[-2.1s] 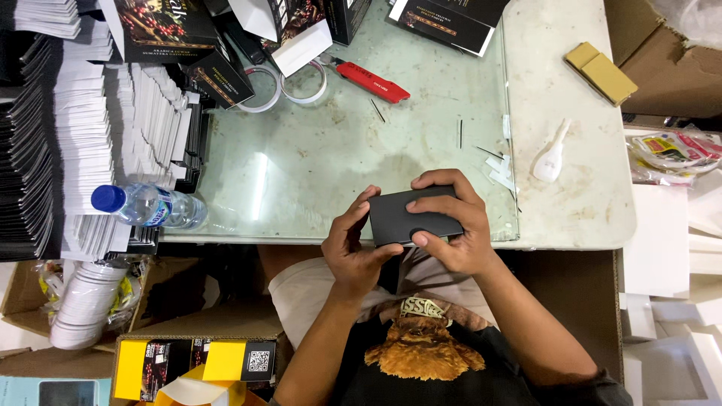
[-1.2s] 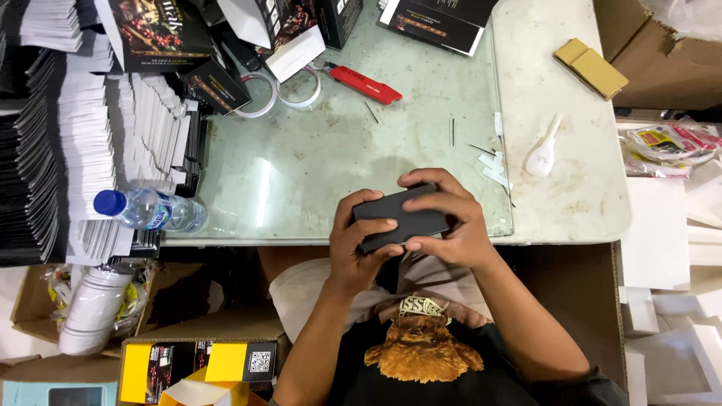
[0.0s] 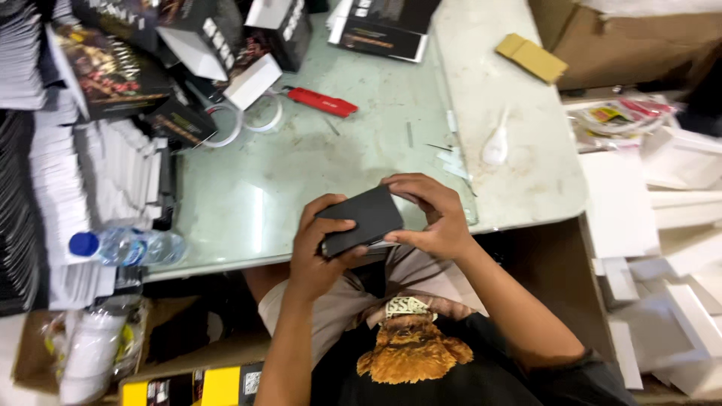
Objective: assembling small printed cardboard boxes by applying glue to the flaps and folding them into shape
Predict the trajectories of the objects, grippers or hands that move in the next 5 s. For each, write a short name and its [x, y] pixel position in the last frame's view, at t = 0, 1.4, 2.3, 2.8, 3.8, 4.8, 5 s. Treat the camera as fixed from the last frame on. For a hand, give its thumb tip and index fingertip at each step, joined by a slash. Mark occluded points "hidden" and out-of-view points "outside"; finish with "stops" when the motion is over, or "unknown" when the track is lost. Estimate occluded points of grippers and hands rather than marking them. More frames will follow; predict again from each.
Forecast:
black printed coffee box: [359, 221] [361, 217] [364, 216] [374, 217] stops
small white glue bottle: [495, 147] [508, 147] [453, 237] [429, 232] [452, 216] [489, 195] [484, 198]
left hand: [364, 245]/[352, 224] [365, 236]/[353, 218] [367, 234]/[343, 197] [379, 237]/[349, 194] stops
right hand: [384, 237]/[392, 186] [505, 167]/[493, 141] [454, 239]/[454, 231] [424, 229]/[428, 230] [446, 211]/[457, 215] [484, 188]/[495, 198] [483, 195]/[489, 200]

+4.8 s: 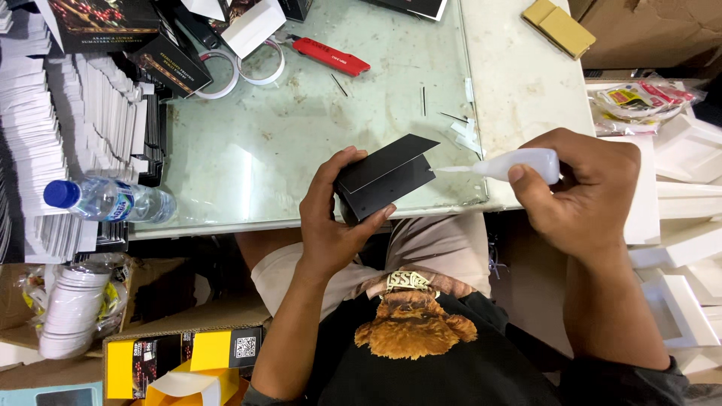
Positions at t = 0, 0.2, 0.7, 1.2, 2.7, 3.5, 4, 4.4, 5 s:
black printed coffee box: [384, 180] [385, 180] [386, 183] [386, 183] [382, 181] [376, 196] [382, 185] stops
small white glue bottle: [517, 166] [511, 170] [493, 182] [470, 199] [527, 139] stops
left hand: [390, 204]/[354, 153] [390, 205]/[359, 155] [390, 210]/[350, 150] [393, 211]/[351, 154] [383, 207]/[333, 133] [369, 203]/[329, 141] [382, 207]/[313, 130] [389, 216]/[315, 126] [388, 217]/[319, 128]
right hand: [515, 158]/[523, 170] [511, 166]/[515, 172] [490, 177]/[496, 185] [464, 196]/[467, 198] [526, 154]/[540, 138] [469, 183]/[513, 126] [458, 202]/[472, 138] [432, 150]/[402, 126] [395, 199]/[378, 178]

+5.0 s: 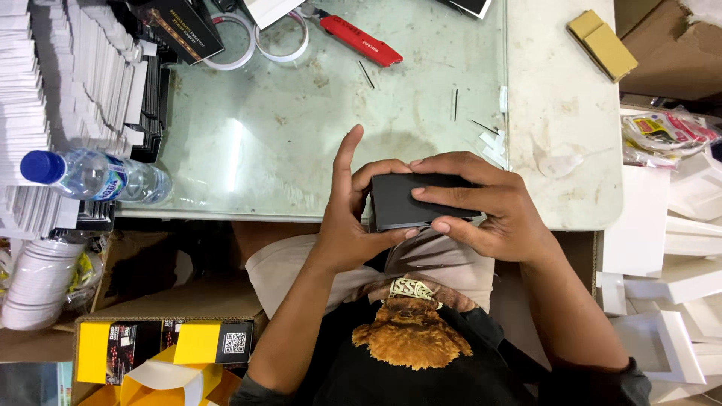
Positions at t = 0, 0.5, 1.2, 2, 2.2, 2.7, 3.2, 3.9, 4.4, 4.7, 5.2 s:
black printed coffee box: [423, 201] [423, 201] [422, 198] [421, 198] [421, 197] [422, 200] [421, 199] [424, 200] [416, 194] [391, 175] [351, 201]
small white glue bottle: [560, 161] [560, 161] [560, 161] [560, 161] [560, 161] [560, 161] [560, 161] [560, 161] [560, 161] [560, 161] [501, 234]
left hand: [417, 235]/[353, 128] [420, 237]/[365, 138] [410, 224]/[375, 183] [410, 221]/[374, 180] [412, 220]/[390, 192] [411, 221]/[390, 200] [410, 222]/[393, 200] [415, 223]/[420, 211] [412, 223]/[402, 179] [370, 212]/[344, 159] [348, 211]/[330, 174]
right hand: [435, 222]/[416, 195] [427, 222]/[410, 198] [428, 221]/[410, 202] [427, 221]/[412, 211] [428, 220]/[412, 210] [425, 227]/[417, 211] [430, 226]/[431, 204] [436, 221]/[438, 218] [552, 215]/[579, 202] [547, 183]/[598, 159] [497, 246]/[493, 238]

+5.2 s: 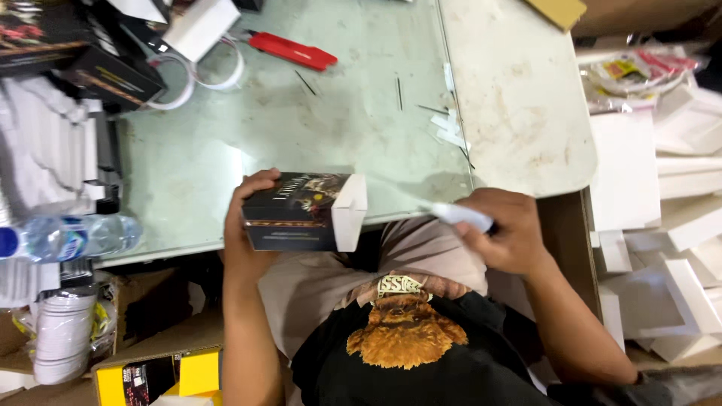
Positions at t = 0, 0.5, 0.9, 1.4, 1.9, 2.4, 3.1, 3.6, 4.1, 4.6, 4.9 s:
small white glue bottle: [460, 215] [403, 202] [402, 201] [400, 200] [400, 200] [402, 220] [536, 145] [534, 122] stops
left hand: [303, 222]/[274, 190] [301, 216]/[274, 190] [300, 215]/[275, 189] [298, 214]/[273, 188] [299, 215]/[273, 188] [299, 215]/[273, 186] [291, 225]/[267, 186] [302, 227]/[274, 186] [304, 230]/[276, 190] [303, 230]/[288, 188] [299, 225]/[288, 184]
right hand: [457, 229]/[454, 221] [398, 204]/[405, 201] [398, 203]/[404, 201] [397, 203]/[405, 204] [396, 203]/[404, 203] [394, 224]/[403, 225] [527, 153]/[538, 133] [526, 160]/[550, 138] [389, 218]/[387, 208] [368, 212]/[372, 215] [372, 215]/[366, 210]

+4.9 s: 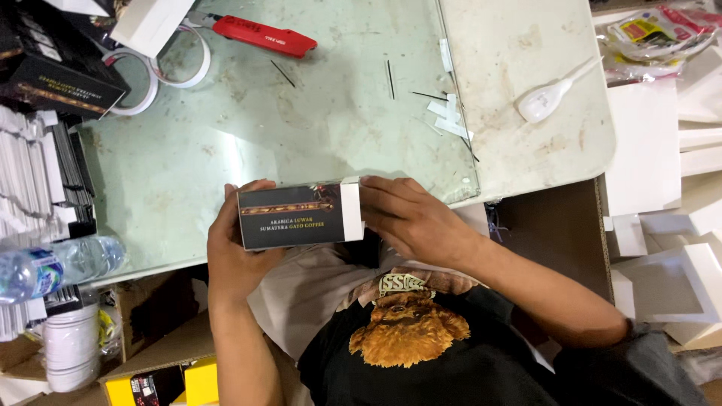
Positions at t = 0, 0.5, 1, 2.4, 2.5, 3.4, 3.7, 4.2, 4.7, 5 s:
small white glue bottle: [543, 100] [543, 100] [543, 100] [543, 100] [543, 100] [543, 100] [548, 118] [438, 214] [394, 195] [392, 194]
left hand: [288, 235]/[271, 192] [293, 235]/[270, 186] [297, 234]/[266, 188] [294, 233]/[263, 183] [290, 239]/[267, 187] [307, 274]/[253, 210] [304, 245]/[259, 214] stops
right hand: [366, 223]/[360, 215] [379, 248]/[355, 210] [387, 252]/[352, 209] [388, 225]/[350, 217] [383, 233]/[349, 212] [455, 173]/[487, 146] [521, 126]/[542, 112] [434, 224]/[432, 206] [394, 201]/[392, 195] [392, 199]/[390, 194]

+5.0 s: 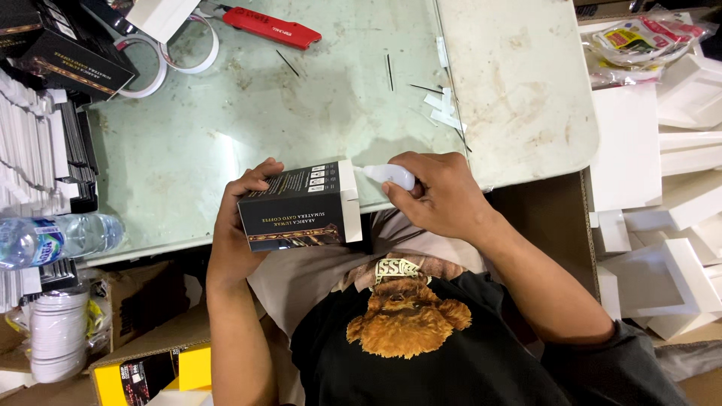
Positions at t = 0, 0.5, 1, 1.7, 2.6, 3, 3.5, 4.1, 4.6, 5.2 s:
small white glue bottle: [389, 176] [388, 176] [389, 176] [423, 188] [527, 106] stops
left hand: [302, 225]/[268, 191] [300, 223]/[267, 188] [299, 221]/[266, 188] [297, 220]/[266, 190] [295, 224]/[263, 185] [296, 226]/[263, 186] [293, 228]/[257, 192] [289, 225]/[261, 180] [295, 225]/[262, 186] [276, 224]/[268, 190]
right hand: [390, 181]/[387, 176] [388, 181]/[388, 177] [389, 180]/[387, 177] [421, 201]/[414, 192] [507, 120]/[538, 122] [523, 139]/[543, 134] [360, 197]/[356, 197] [355, 220]/[335, 191] [356, 238]/[342, 186] [366, 239]/[344, 189]

